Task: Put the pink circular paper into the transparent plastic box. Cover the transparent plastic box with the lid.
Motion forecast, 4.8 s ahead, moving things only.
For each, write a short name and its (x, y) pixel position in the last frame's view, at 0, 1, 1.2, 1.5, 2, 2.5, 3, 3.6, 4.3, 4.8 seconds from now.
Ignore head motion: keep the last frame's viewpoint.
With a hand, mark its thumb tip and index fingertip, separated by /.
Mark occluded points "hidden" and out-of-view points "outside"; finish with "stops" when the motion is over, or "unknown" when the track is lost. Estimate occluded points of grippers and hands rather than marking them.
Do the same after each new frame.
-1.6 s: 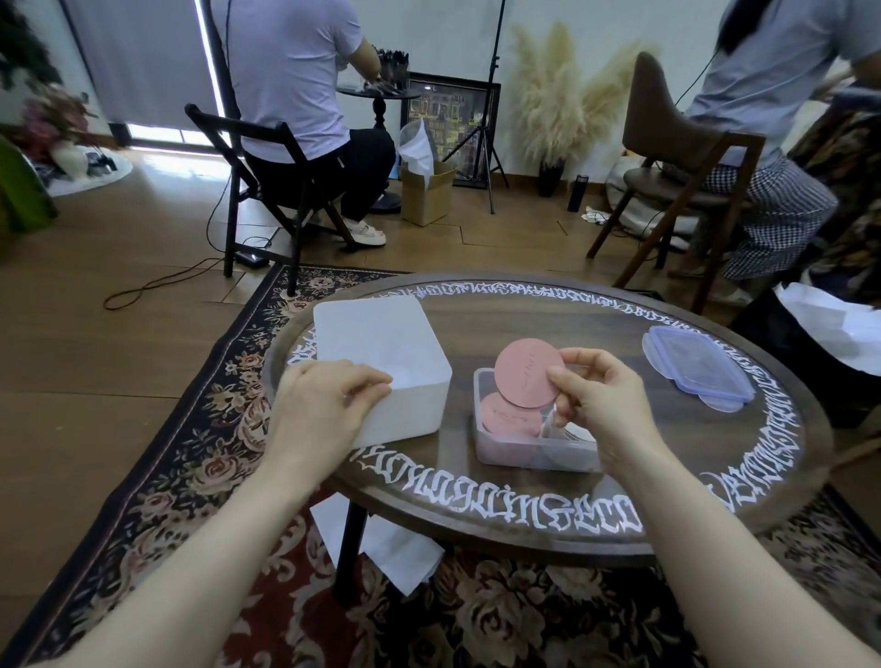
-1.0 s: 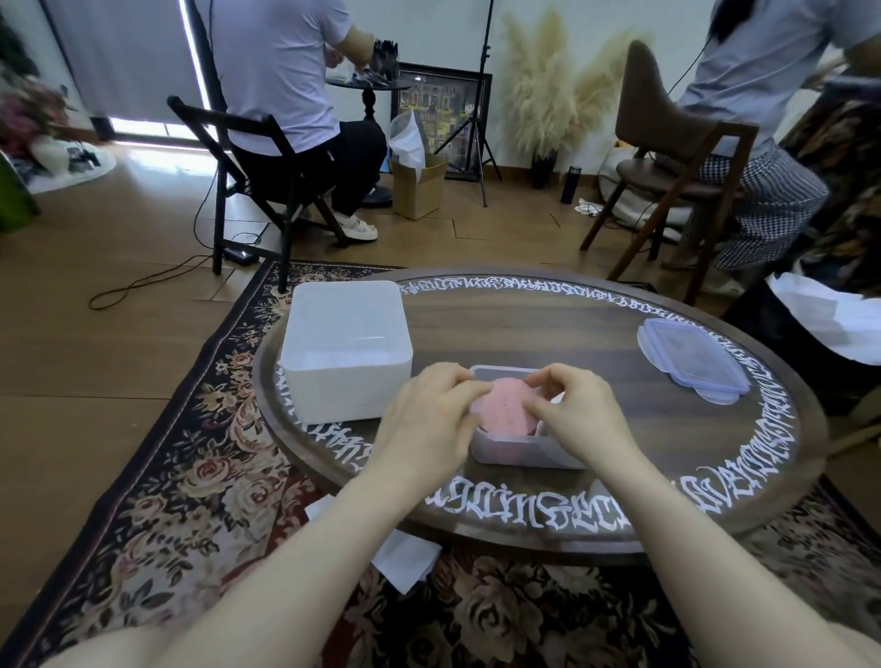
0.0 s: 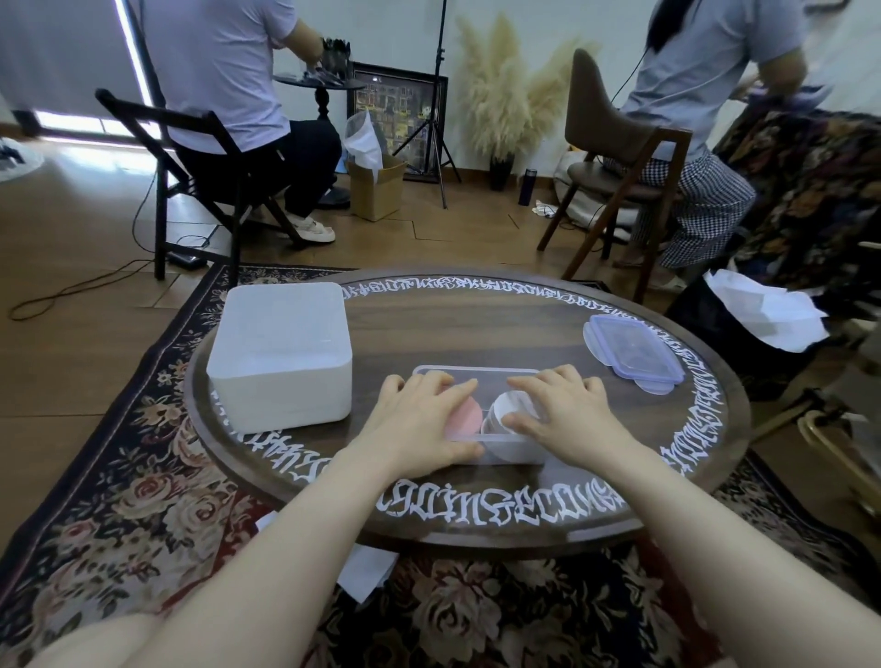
clear lid with purple rim: (633, 351) (633, 351) (633, 351) (633, 351) (633, 351) (633, 351) (623, 422) (607, 410) (515, 406) (494, 404)
left hand: (488, 440)/(478, 368) (494, 450)/(482, 379) (489, 449)/(485, 374) (469, 449)/(477, 402) (462, 446)/(469, 441) (456, 445)/(471, 440) (450, 455)/(469, 441) (440, 464)/(451, 401) (419, 366)/(439, 380) (420, 391)/(415, 376)
right hand: (501, 406)/(505, 369) (481, 424)/(485, 407) (487, 414)/(495, 377) (507, 421)/(502, 398) (624, 393)/(641, 364) (616, 413)/(624, 383) (652, 481)/(661, 411) (627, 462)/(639, 401) (580, 458)/(562, 372) (557, 450)/(546, 370)

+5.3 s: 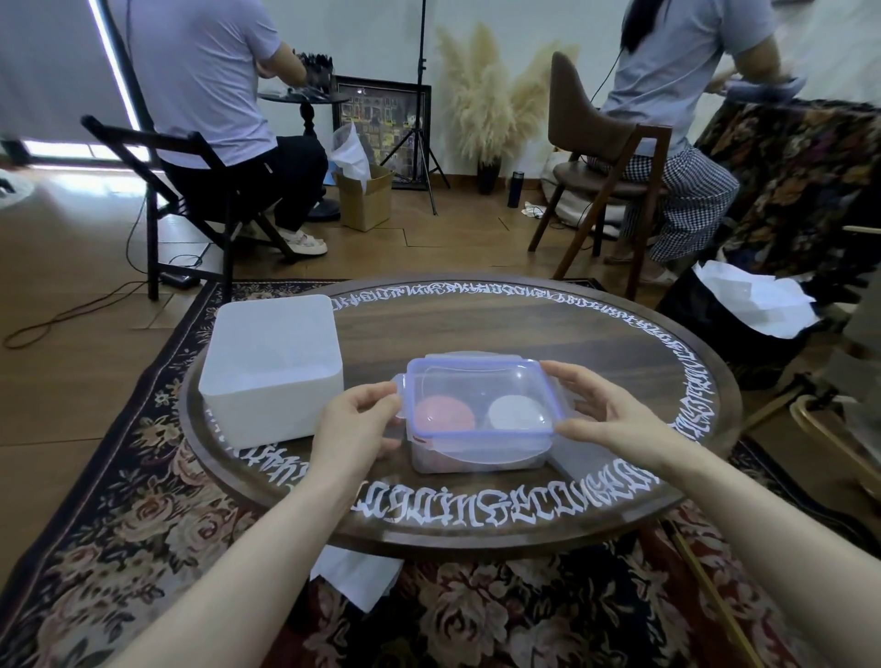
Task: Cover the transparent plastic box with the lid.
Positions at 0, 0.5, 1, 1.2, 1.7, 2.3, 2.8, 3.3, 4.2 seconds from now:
pink circular paper: (445, 416) (445, 416) (445, 416) (445, 416) (445, 416) (445, 416) (445, 416) (448, 419) (454, 388)
left hand: (395, 392)/(398, 383) (405, 405)/(397, 389) (419, 396)/(402, 387) (418, 400)/(404, 391) (416, 398)/(401, 390) (422, 405)/(409, 431) (422, 406)/(426, 427) (424, 407)/(424, 415) (467, 434)/(465, 420)
right hand: (553, 427)/(537, 367) (547, 413)/(543, 367) (546, 401)/(551, 399) (547, 404)/(549, 403) (546, 408)/(544, 393) (548, 404)/(540, 412) (548, 410)/(536, 420) (545, 408)/(537, 391) (520, 429)/(518, 413)

